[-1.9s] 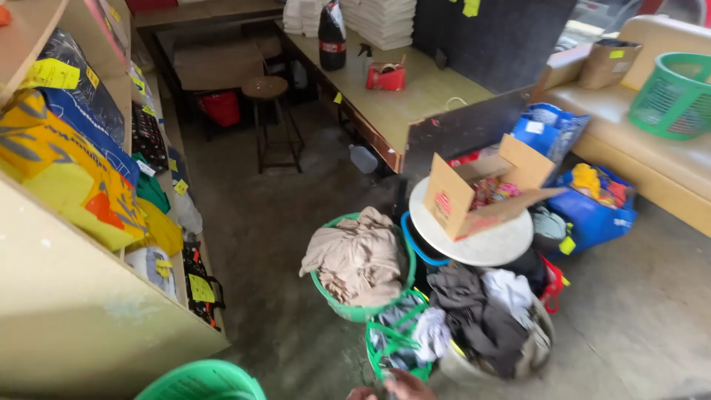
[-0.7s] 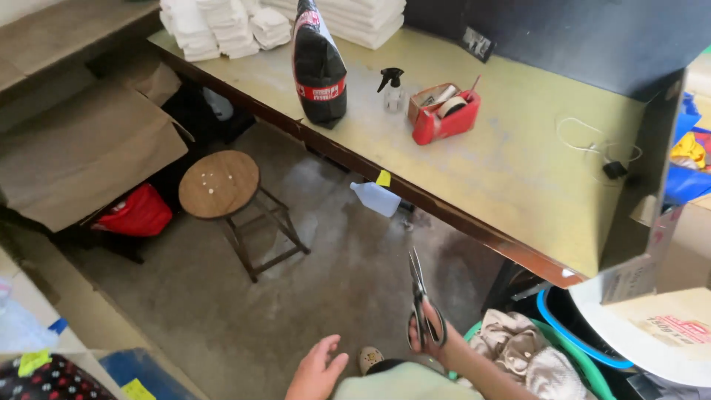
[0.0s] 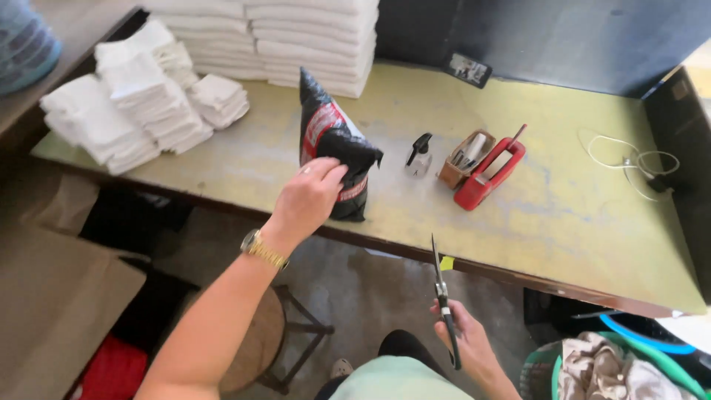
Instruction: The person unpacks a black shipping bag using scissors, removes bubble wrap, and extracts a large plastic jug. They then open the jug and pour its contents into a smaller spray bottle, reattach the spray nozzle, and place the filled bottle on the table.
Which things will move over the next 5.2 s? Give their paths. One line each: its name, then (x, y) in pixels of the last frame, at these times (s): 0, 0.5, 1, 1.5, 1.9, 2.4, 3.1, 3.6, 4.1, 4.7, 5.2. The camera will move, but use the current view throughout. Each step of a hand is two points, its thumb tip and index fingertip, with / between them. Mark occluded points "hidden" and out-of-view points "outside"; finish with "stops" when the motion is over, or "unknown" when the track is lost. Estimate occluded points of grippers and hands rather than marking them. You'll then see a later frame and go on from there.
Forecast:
black and white scissors: (443, 302) (435, 190) (423, 124) (405, 122) (406, 116) (395, 105) (398, 134) (397, 106) (361, 86) (335, 59) (413, 135)
black shipping bag with red tape: (337, 150) (341, 151) (344, 153) (339, 148) (340, 139) (342, 141) (344, 129) (338, 115) (337, 115) (336, 115) (345, 115)
left hand: (340, 184)/(345, 167) (371, 113)/(358, 109) (387, 126)/(387, 117) (385, 125)/(391, 122) (386, 111)/(395, 108) (393, 112)/(400, 110) (378, 87)/(376, 84) (355, 69)/(355, 70) (369, 68)/(370, 70) (384, 40)/(385, 41) (324, 99)/(309, 60)
right hand: (436, 318)/(433, 305) (427, 227)/(430, 219) (432, 180)/(448, 140) (421, 170)/(431, 147) (420, 173)/(435, 141) (401, 170)/(427, 136) (416, 185)/(432, 168) (404, 179)/(441, 159) (370, 154)/(401, 137) (339, 114)/(371, 125) (424, 195)/(435, 199)

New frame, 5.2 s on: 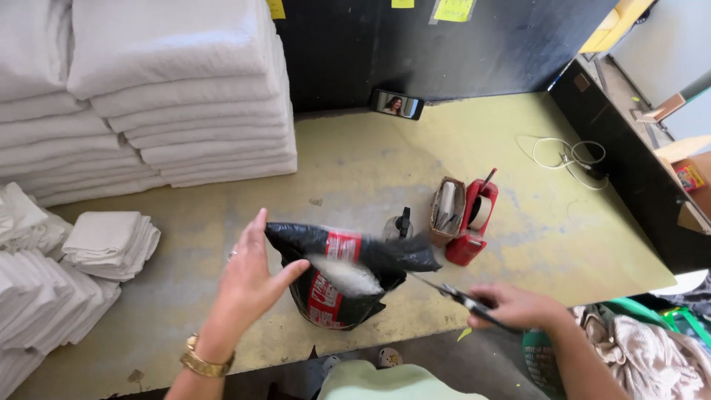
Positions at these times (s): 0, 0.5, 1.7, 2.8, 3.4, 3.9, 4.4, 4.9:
black and white scissors: (461, 298) (447, 295) (447, 295) (447, 295) (447, 295) (447, 295) (427, 286) (429, 290)
black shipping bag with red tape: (342, 272) (343, 271) (303, 275) (351, 279) (350, 277) (340, 271) stops
large plastic jug with bubble-wrapped top: (347, 278) (347, 278) (347, 278) (339, 276) (342, 276) (332, 274) stops
left hand: (308, 263)/(262, 211) (336, 309)/(323, 294) (338, 325)/(316, 335) (344, 284)/(318, 257) (325, 251)/(323, 251) (291, 242)/(290, 238) (383, 326)/(380, 295) (386, 308)/(374, 308)
right hand: (465, 323)/(471, 316) (431, 266)/(433, 249) (305, 235)/(303, 228) (331, 263)/(328, 253) (364, 239)/(363, 252) (385, 277)/(379, 256) (438, 301)/(435, 285) (439, 308)/(448, 293)

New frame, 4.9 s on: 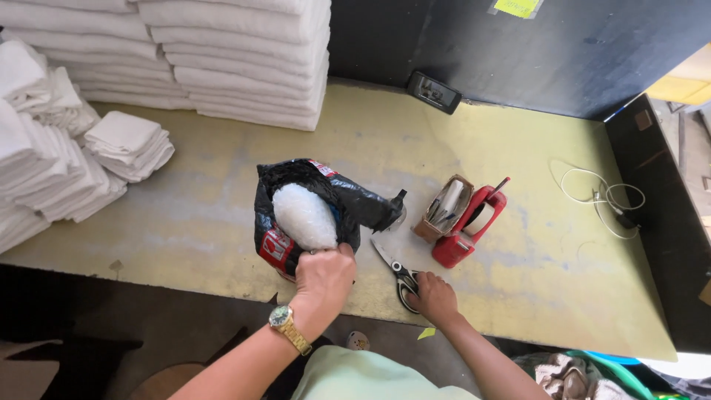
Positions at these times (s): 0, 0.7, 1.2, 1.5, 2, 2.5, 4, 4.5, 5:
black and white scissors: (400, 273) (424, 291) (357, 286) (347, 281) (374, 286) hidden (334, 321) (423, 301) (418, 278)
black shipping bag with red tape: (311, 220) (299, 249) (291, 248) (293, 251) (303, 252) (298, 243) (314, 248) (286, 240) (277, 194)
large plastic jug with bubble-wrapped top: (306, 219) (306, 219) (306, 219) (306, 219) (306, 219) (306, 219) (306, 219) (306, 219) (292, 242)
left hand: (345, 269)/(333, 264) (296, 295)/(297, 295) (315, 291)/(317, 294) (308, 291)/(311, 295) (299, 327)/(295, 313) (291, 302)/(293, 306) (230, 278)/(232, 268) (232, 260)/(224, 243) (227, 219)/(228, 189)
right hand: (407, 296)/(421, 285) (466, 321)/(463, 263) (371, 263)/(349, 242) (347, 262)/(348, 252) (397, 289)/(377, 246) (331, 285)/(337, 273) (339, 315)/(343, 309) (426, 322)/(438, 305) (280, 284)/(267, 208)

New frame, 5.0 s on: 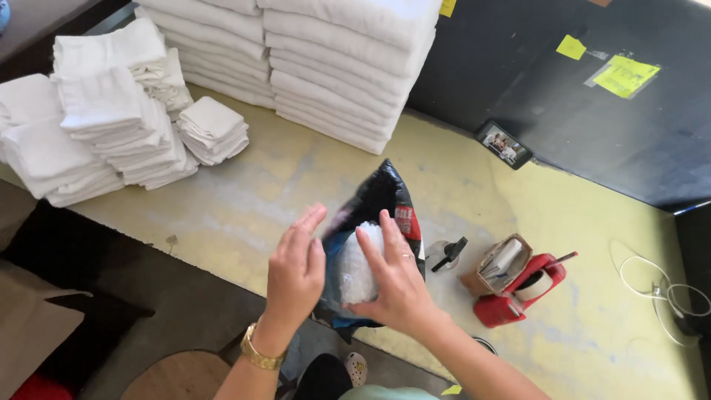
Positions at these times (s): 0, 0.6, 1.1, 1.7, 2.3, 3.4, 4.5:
black shipping bag with red tape: (375, 228) (348, 254) (345, 244) (334, 261) (329, 239) (316, 246) (319, 218)
large plastic jug with bubble-wrapped top: (358, 269) (365, 274) (364, 276) (362, 295) (371, 278) (354, 264) (381, 213)
blue plastic bag with bubble wrap: (332, 283) (334, 269) (335, 279) (312, 309) (341, 315) (355, 323) (319, 244)
left hand: (323, 240)/(331, 212) (324, 250)/(336, 238) (338, 239)/(350, 232) (329, 247)/(337, 246) (332, 234)/(337, 239) (325, 242)/(321, 245) (383, 261)/(376, 260)
right hand: (348, 313)/(359, 237) (406, 249)/(398, 247) (385, 300)/(413, 264) (380, 318)/(399, 298) (402, 259)/(400, 243) (341, 287)/(371, 210) (403, 147)/(413, 147)

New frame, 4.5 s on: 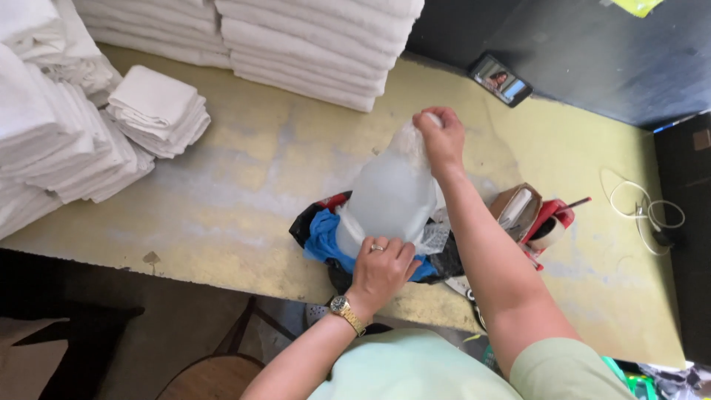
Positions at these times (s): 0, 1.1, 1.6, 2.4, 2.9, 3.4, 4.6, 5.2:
black shipping bag with red tape: (361, 250) (396, 292) (398, 341) outside outside outside (312, 208) (302, 228)
large plastic jug with bubble-wrapped top: (394, 194) (358, 245) (327, 211) (327, 231) (323, 274) (511, 246) (388, 221) (401, 245)
blue plastic bag with bubble wrap: (336, 244) (332, 290) (304, 301) (301, 295) (311, 304) (213, 193) (276, 167) (276, 167)
left hand: (417, 259)/(406, 256) (326, 284)/(311, 274) (370, 267)/(364, 253) (266, 270)/(279, 274) (262, 253)/(265, 265) (131, 188)/(125, 196) (318, 199)/(316, 186) (436, 253)/(448, 191)
right hand: (416, 116)/(424, 113) (380, 248)/(381, 217) (332, 143)/(343, 165) (364, 163)/(366, 194) (347, 283)/(354, 288) (637, 283)/(635, 263) (426, 232)/(417, 243) (492, 334)/(497, 304)

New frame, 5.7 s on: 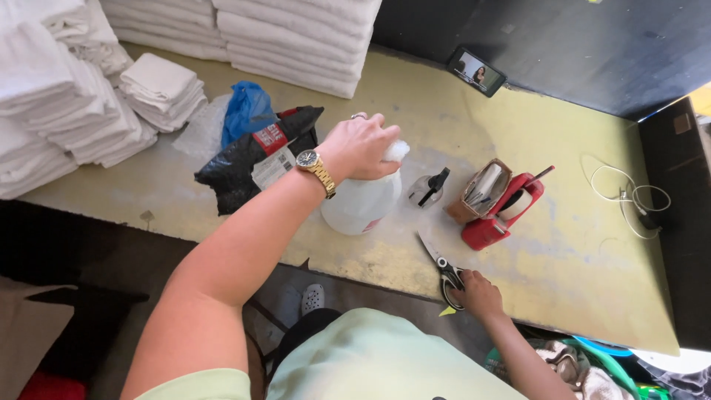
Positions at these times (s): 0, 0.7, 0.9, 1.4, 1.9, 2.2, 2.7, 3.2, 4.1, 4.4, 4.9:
black and white scissors: (446, 270) (434, 227) (429, 215) (414, 206) (400, 217) (409, 212) (416, 258) (426, 214) (410, 268) (417, 269) (428, 258)
large plastic jug with bubble-wrapped top: (362, 191) (367, 206) (365, 205) (361, 205) (361, 205) (362, 206) (367, 200) (367, 202) (376, 204) (372, 198) (368, 193)
left hand: (396, 169)/(384, 144) (421, 173)/(391, 139) (419, 171)/(390, 138) (411, 163)/(384, 138) (408, 158)/(379, 139) (405, 159)/(375, 141) (403, 149)/(369, 139) (410, 153)/(375, 144) (401, 207)/(404, 136) (408, 177)/(387, 153) (389, 117)/(376, 138)
right hand: (450, 291)/(464, 281) (444, 255)/(455, 219) (443, 240)/(451, 202) (436, 232)/(442, 191) (403, 244)/(434, 227) (403, 242)/(433, 213) (421, 285)/(445, 265) (431, 246)/(455, 207) (422, 282)/(428, 266) (423, 268)/(430, 246) (385, 148)/(386, 144)

